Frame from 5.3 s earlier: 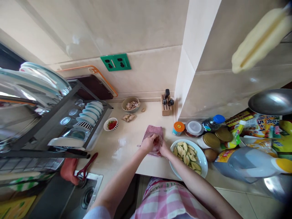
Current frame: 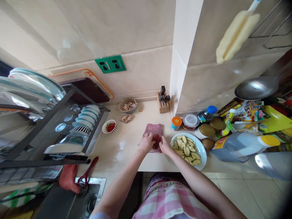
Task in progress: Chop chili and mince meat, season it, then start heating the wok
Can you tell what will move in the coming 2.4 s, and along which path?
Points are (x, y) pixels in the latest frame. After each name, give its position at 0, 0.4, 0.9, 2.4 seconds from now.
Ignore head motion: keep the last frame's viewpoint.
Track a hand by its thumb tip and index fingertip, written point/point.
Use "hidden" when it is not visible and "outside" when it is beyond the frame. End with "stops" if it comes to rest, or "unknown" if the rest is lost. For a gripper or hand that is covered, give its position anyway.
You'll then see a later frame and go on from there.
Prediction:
small glass bowl of minced meat: (155, 141) (168, 149) (240, 199) outside
left hand: (155, 142)/(156, 137) (166, 155)/(167, 155) (251, 216)/outside outside
right hand: (161, 143)/(159, 137) (177, 154)/(175, 145) outside/(251, 201) outside

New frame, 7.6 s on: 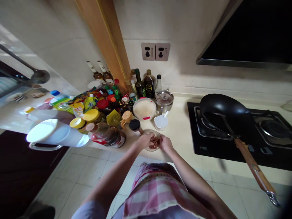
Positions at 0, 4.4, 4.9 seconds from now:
glass oil dispenser with yellow lid: (128, 119) (176, 144) (172, 146)
right hand: (161, 138)/(159, 138) (182, 136)/(185, 149) (166, 135)/(170, 143)

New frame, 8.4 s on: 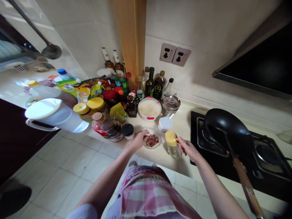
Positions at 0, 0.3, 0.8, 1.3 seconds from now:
glass oil dispenser with yellow lid: (173, 144) (167, 147) (167, 146) (156, 127)
left hand: (146, 137)/(149, 134) (143, 137)/(146, 134) (142, 139)/(143, 137) (138, 146)/(140, 144)
right hand: (178, 138)/(181, 149) (165, 137)/(168, 146) (164, 135)/(166, 144) (160, 121)/(164, 131)

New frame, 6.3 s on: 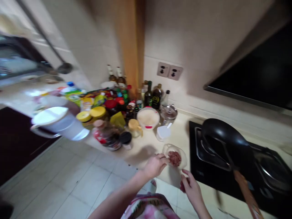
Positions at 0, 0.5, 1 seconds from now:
left hand: (167, 164)/(171, 163) outside outside
right hand: (182, 175)/(181, 171) (26, 199)/(41, 195) outside

